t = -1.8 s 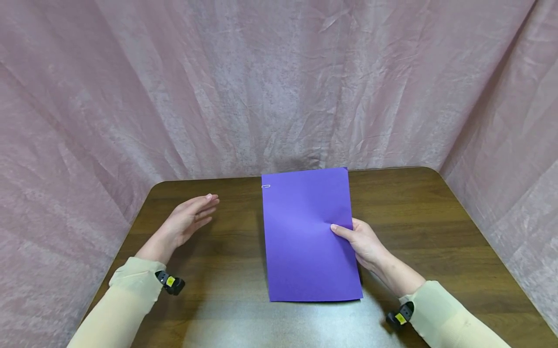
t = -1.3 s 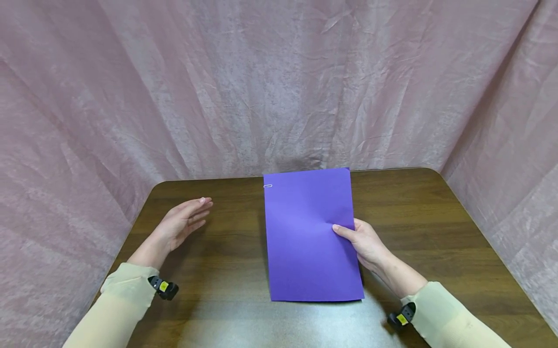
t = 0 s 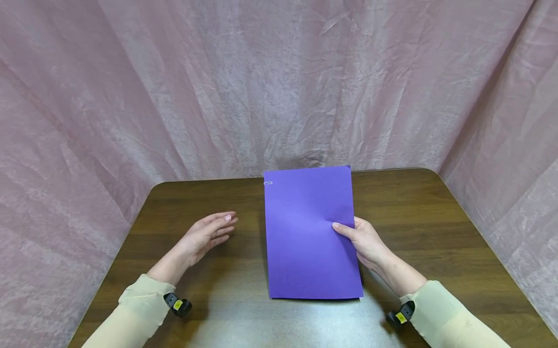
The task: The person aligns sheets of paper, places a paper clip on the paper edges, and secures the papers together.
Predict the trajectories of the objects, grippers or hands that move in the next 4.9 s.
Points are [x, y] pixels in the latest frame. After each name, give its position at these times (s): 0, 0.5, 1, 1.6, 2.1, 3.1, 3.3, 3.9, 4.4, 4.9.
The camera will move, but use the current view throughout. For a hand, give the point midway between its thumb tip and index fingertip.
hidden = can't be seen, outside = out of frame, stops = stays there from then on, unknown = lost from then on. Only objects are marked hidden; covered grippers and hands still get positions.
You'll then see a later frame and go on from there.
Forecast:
stack of purple paper sheets: [312, 232] [310, 232] [308, 231] [306, 231] [305, 232] [304, 233] [304, 233] [299, 230] stops
small white paper clip: [268, 183] [266, 182] [264, 181] [262, 181] [262, 182] [262, 183] [262, 182] [256, 180] stops
left hand: [230, 215] [243, 218] [257, 226] [275, 234] [275, 238] [275, 239] [276, 239] [271, 236] stops

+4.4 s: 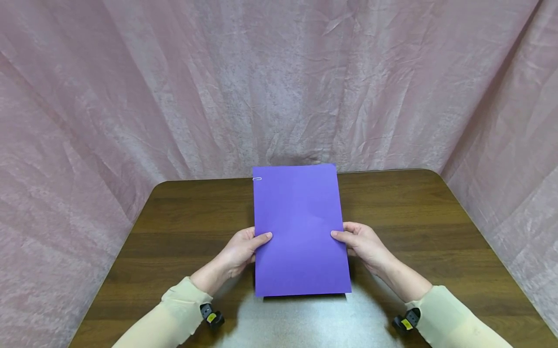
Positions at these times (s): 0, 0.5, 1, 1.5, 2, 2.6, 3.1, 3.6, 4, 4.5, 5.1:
small white paper clip: [257, 179] [258, 181] [259, 183] [260, 185] [262, 187] [263, 190] [264, 191] [264, 189] [265, 189] [264, 191] hidden
left hand: [271, 235] [269, 235] [267, 234] [265, 235] [262, 234] [262, 231] stops

